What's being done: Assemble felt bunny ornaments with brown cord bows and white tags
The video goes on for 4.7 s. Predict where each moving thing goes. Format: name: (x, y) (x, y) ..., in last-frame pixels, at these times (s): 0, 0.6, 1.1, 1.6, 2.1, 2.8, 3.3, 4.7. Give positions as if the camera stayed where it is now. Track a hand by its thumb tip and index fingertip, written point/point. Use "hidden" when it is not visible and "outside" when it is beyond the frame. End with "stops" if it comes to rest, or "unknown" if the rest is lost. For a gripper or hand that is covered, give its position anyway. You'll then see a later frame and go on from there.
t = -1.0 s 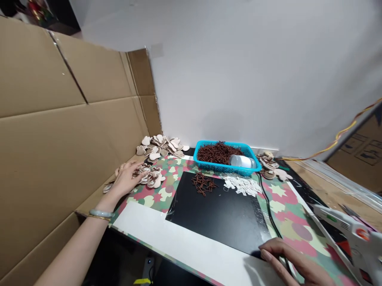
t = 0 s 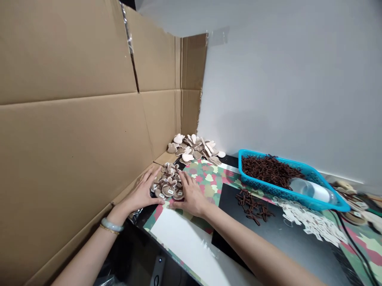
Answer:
pile of felt bunnies with brown bows: (167, 184) (159, 177) stops
pile of plain felt bunny cutouts: (194, 149) (194, 149) (192, 148) (202, 155) stops
tan and cream felt bunny: hidden hidden hidden hidden (207, 184) (216, 185) (298, 266) (300, 263)
left hand: (164, 200)/(160, 167) (150, 174)/(156, 162) (190, 141)/(188, 136) unknown
right hand: (170, 207)/(179, 171) (157, 182)/(163, 156) (195, 149)/(203, 140) (208, 169)/(208, 155) (277, 197)/(272, 197) (238, 182)/(232, 183) (312, 277)/(315, 265) (316, 272)/(308, 274)

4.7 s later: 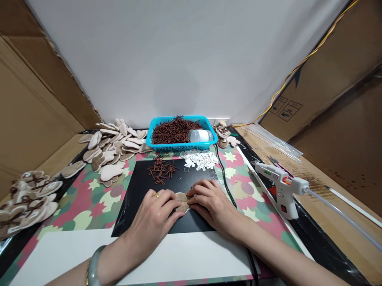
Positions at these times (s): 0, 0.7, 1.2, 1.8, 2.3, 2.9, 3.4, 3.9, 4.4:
left hand: (183, 208)/(182, 207) (189, 210)/(180, 214) (188, 209)/(185, 209) (185, 207)/(186, 206) (184, 206)/(180, 209) (182, 202)/(185, 207) (181, 198)/(185, 200) (181, 202)/(183, 199) (186, 207)/(186, 209)
right hand: (189, 202)/(188, 206) (189, 204)/(190, 208) (189, 203)/(188, 208) (189, 202)/(189, 208) (192, 199)/(193, 206) (194, 199)/(194, 200) (193, 200)/(194, 203) (193, 198)/(193, 199) (194, 205)/(188, 208)

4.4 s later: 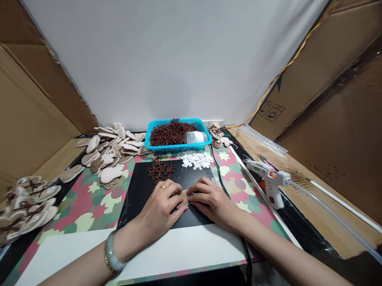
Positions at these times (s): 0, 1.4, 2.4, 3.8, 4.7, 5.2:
tan and cream felt bunny: (184, 198) (182, 200) (181, 195) (205, 176) (208, 179) (210, 190)
left hand: (186, 203)/(186, 205) (183, 199)/(184, 205) (179, 196)/(181, 197) (201, 177)/(203, 177) (202, 181)/(207, 181) (203, 192)/(208, 192)
right hand: (192, 201)/(187, 204) (186, 196)/(188, 202) (198, 187)/(197, 190) (208, 189)/(202, 196) (217, 202)/(214, 211) (215, 197)/(216, 208)

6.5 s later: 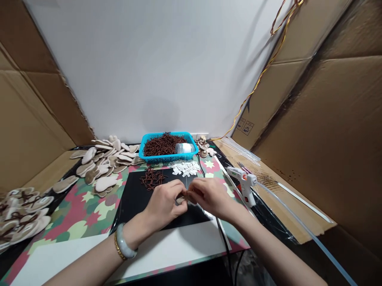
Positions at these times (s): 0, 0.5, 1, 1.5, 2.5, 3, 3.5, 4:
tan and cream felt bunny: (183, 198) (178, 203) (171, 180) (172, 190) (169, 177) (174, 185) (172, 182) (171, 190)
left hand: (183, 200)/(186, 200) (173, 202)/(177, 203) (171, 181)/(171, 182) (169, 191)/(173, 192) (173, 180)/(169, 171) (179, 187)/(176, 181) (177, 184)/(174, 178) (171, 178)/(174, 183)
right hand: (190, 191)/(193, 198) (183, 188)/(179, 195) (177, 182)/(177, 188) (176, 182)/(177, 187) (175, 179)/(172, 183) (177, 183)/(176, 186) (179, 177)/(178, 184) (175, 182)/(176, 185)

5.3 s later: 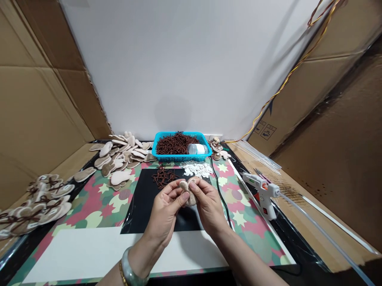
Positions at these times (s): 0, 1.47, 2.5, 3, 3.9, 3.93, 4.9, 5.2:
tan and cream felt bunny: (189, 191) (141, 194) (103, 211) stops
tan and cream felt bunny: (121, 177) (121, 177) (152, 191) (171, 199) (186, 216) (186, 216) stops
left hand: (190, 191)/(185, 181) (134, 184)/(142, 185) unknown
right hand: (191, 182)/(190, 188) (179, 199)/(182, 204) (180, 200)/(181, 206) (191, 199)/(188, 198) (192, 212)/(187, 215) stops

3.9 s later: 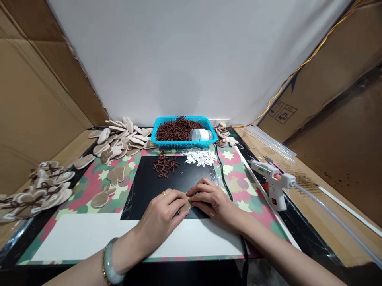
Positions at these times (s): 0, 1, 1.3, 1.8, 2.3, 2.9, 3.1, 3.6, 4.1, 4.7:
tan and cream felt bunny: (186, 205) (184, 203) (184, 202) (182, 201) (184, 203) (183, 201) (182, 202) (181, 202) (184, 201) (193, 196)
left hand: (187, 208)/(190, 207) (185, 206)/(186, 203) (184, 204)/(185, 204) (183, 207)/(181, 207) (186, 206)/(180, 211) (186, 206)/(179, 210) (184, 204)/(179, 209) (182, 203)/(186, 199) (184, 199)/(188, 203) (189, 197)/(194, 199)
right hand: (192, 201)/(187, 204) (191, 201)/(188, 203) (190, 201)/(190, 204) (189, 203)/(191, 205) (190, 202)/(192, 206) (190, 202)/(192, 206) (190, 200)/(191, 204) (194, 199)/(193, 201) (197, 199)/(201, 201) (201, 201)/(202, 207)

